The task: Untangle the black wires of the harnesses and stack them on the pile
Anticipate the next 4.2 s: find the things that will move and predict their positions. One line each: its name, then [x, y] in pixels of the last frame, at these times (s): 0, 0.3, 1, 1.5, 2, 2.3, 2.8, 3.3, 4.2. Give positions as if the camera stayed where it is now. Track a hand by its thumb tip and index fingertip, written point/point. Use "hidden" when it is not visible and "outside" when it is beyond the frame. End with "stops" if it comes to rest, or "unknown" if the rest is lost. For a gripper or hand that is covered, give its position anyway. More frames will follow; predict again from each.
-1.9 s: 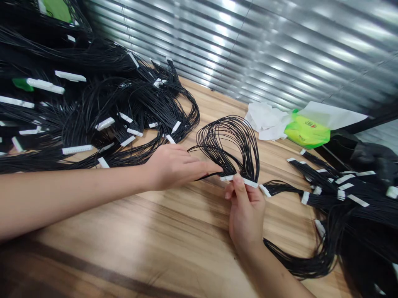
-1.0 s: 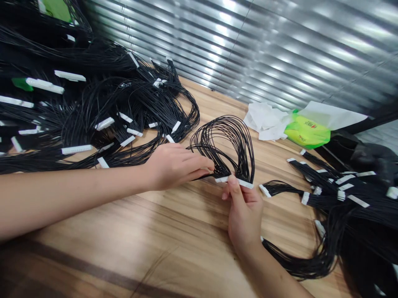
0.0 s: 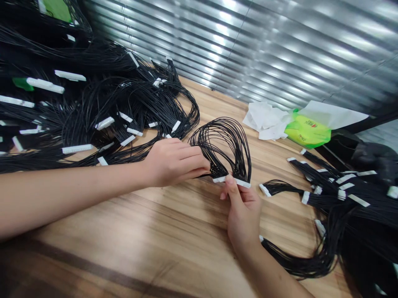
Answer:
black wire harness with white connectors: [221, 151] [229, 149] [228, 150] [227, 150] [228, 149] [230, 148] [231, 148] [230, 149] [226, 150]
left hand: [209, 169]/[203, 166] [209, 187]/[191, 178] [207, 167]/[210, 163] [207, 169]/[211, 165] [208, 170]/[205, 167] [209, 172]/[210, 168] [205, 169]/[217, 165] [206, 169]/[218, 166] [208, 171]/[213, 166]
right hand: [227, 177]/[222, 188] [236, 175]/[230, 185] [235, 175]/[228, 185] [236, 175]/[229, 184] [236, 175]/[230, 185] [237, 175]/[231, 184] [238, 174]/[233, 185] [238, 174]/[233, 184] [235, 174]/[228, 185]

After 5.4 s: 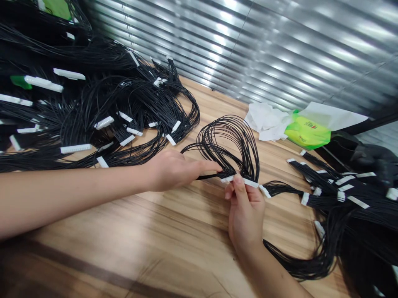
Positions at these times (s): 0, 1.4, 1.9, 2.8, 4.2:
black wire harness with white connectors: [228, 150] [227, 150] [227, 150] [227, 151] [237, 145]
left hand: [198, 168]/[216, 166] [211, 182]/[204, 173] [205, 169]/[210, 168] [198, 164]/[221, 168] [210, 177]/[219, 171]

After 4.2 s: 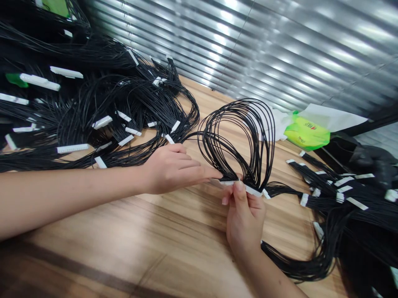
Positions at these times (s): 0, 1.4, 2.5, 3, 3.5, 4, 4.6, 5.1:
black wire harness with white connectors: [236, 146] [227, 149] stops
left hand: [210, 178]/[219, 172] [208, 175]/[222, 173] [208, 172]/[206, 168] [204, 172]/[211, 169] [199, 169]/[213, 169] [206, 169]/[206, 167] [206, 166]/[204, 164] [209, 179]/[207, 175]

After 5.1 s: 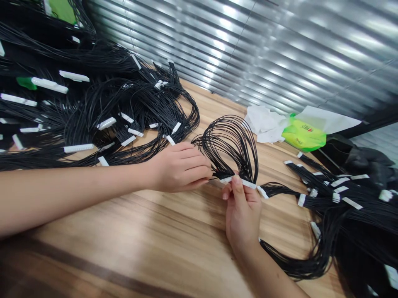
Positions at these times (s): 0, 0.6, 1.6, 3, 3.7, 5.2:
black wire harness with white connectors: [228, 151] [227, 151] [220, 152] [227, 151] [222, 152] [222, 154]
left hand: [209, 178]/[207, 175] [201, 167]/[213, 168] [200, 166]/[215, 169] [206, 185]/[203, 181] [207, 168]/[208, 165] [205, 178]/[202, 176]
right hand: [234, 177]/[229, 185] [234, 177]/[228, 183] [227, 178]/[220, 182] [233, 176]/[227, 185] [228, 178]/[221, 181] [230, 178]/[223, 185]

